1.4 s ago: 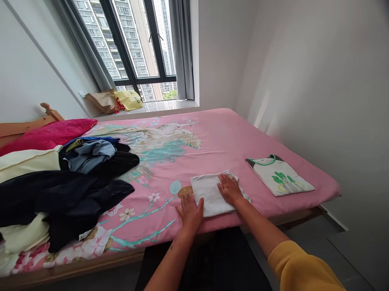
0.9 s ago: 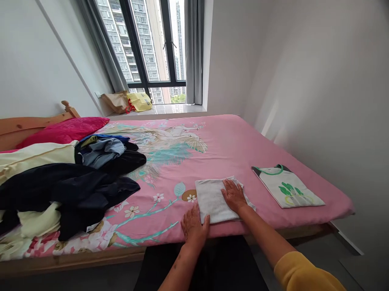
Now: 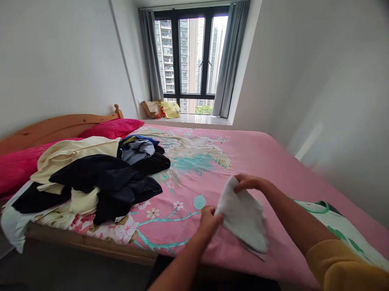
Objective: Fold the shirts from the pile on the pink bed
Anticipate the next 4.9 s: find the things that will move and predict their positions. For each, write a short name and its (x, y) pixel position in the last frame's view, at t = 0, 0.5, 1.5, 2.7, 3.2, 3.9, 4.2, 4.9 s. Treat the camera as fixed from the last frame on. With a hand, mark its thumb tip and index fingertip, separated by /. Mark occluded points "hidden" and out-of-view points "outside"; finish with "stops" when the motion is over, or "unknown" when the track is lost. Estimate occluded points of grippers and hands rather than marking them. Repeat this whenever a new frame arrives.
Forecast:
white T-shirt with small print: (242, 215) (216, 198) (217, 227) stops
left hand: (221, 217)/(224, 215) (193, 213)/(206, 207) (197, 223)/(197, 227) (200, 221)/(193, 226) (199, 219)/(193, 224) (198, 210)/(192, 217) (196, 209)/(192, 216) (195, 217)/(191, 226)
right hand: (238, 192)/(232, 189) (241, 213)/(235, 210) (241, 228)/(240, 234) (238, 226)/(238, 231) (239, 223)/(243, 230) (238, 212)/(242, 221) (239, 213)/(242, 221) (242, 223)/(244, 234)

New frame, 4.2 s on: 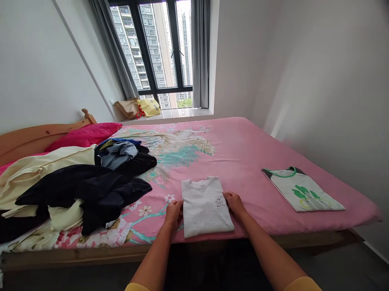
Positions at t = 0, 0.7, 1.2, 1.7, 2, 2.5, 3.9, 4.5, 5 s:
left hand: (185, 198)/(182, 205) (184, 204)/(182, 214) (187, 210)/(185, 218) (187, 216)/(183, 225) (189, 225)/(184, 231) (190, 228)/(186, 235) (197, 198)/(189, 187) (199, 214)/(194, 200) (199, 210)/(195, 207)
right hand: (223, 192)/(227, 198) (226, 200)/(229, 208) (229, 205)/(232, 213) (231, 210)/(235, 216) (229, 215)/(234, 220) (231, 222)/(235, 229) (207, 194)/(214, 184) (211, 206)/(216, 193) (221, 203)/(226, 206)

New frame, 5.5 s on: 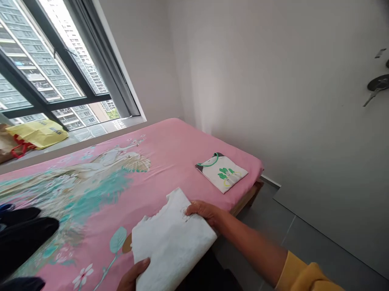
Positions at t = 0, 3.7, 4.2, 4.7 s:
white T-shirt with small print: (171, 242) (225, 184) stops
dark navy T-shirt: (21, 285) outside hidden outside
left hand: (153, 259)/(160, 247) outside unknown
right hand: (188, 215)/(180, 212) outside unknown

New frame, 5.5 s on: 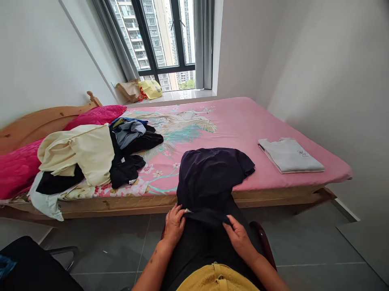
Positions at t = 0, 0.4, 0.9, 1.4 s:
dark navy T-shirt: (210, 179) (212, 187) (209, 182) (205, 179)
left hand: (182, 217)/(187, 211) (179, 226)/(186, 218) (208, 227)/(207, 223) unknown
right hand: (224, 225)/(219, 220) (231, 236)/(228, 238) (213, 240)/(209, 238) (240, 174)/(240, 173)

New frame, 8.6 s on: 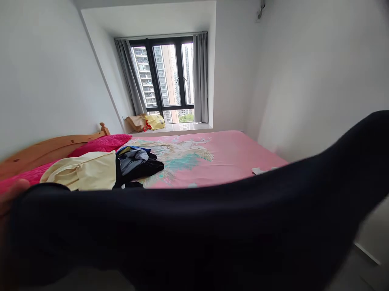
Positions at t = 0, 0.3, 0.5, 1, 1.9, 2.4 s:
dark navy T-shirt: hidden (207, 210) (202, 182) (202, 182) (201, 180) (199, 181)

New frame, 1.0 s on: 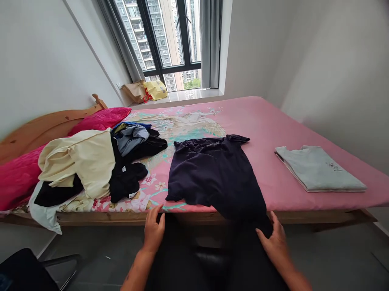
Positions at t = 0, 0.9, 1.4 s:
left hand: (164, 214)/(164, 205) (155, 194)/(152, 196) (148, 198)/(145, 198)
right hand: (258, 227)/(271, 212) (268, 210)/(265, 203) (272, 207)/(270, 201)

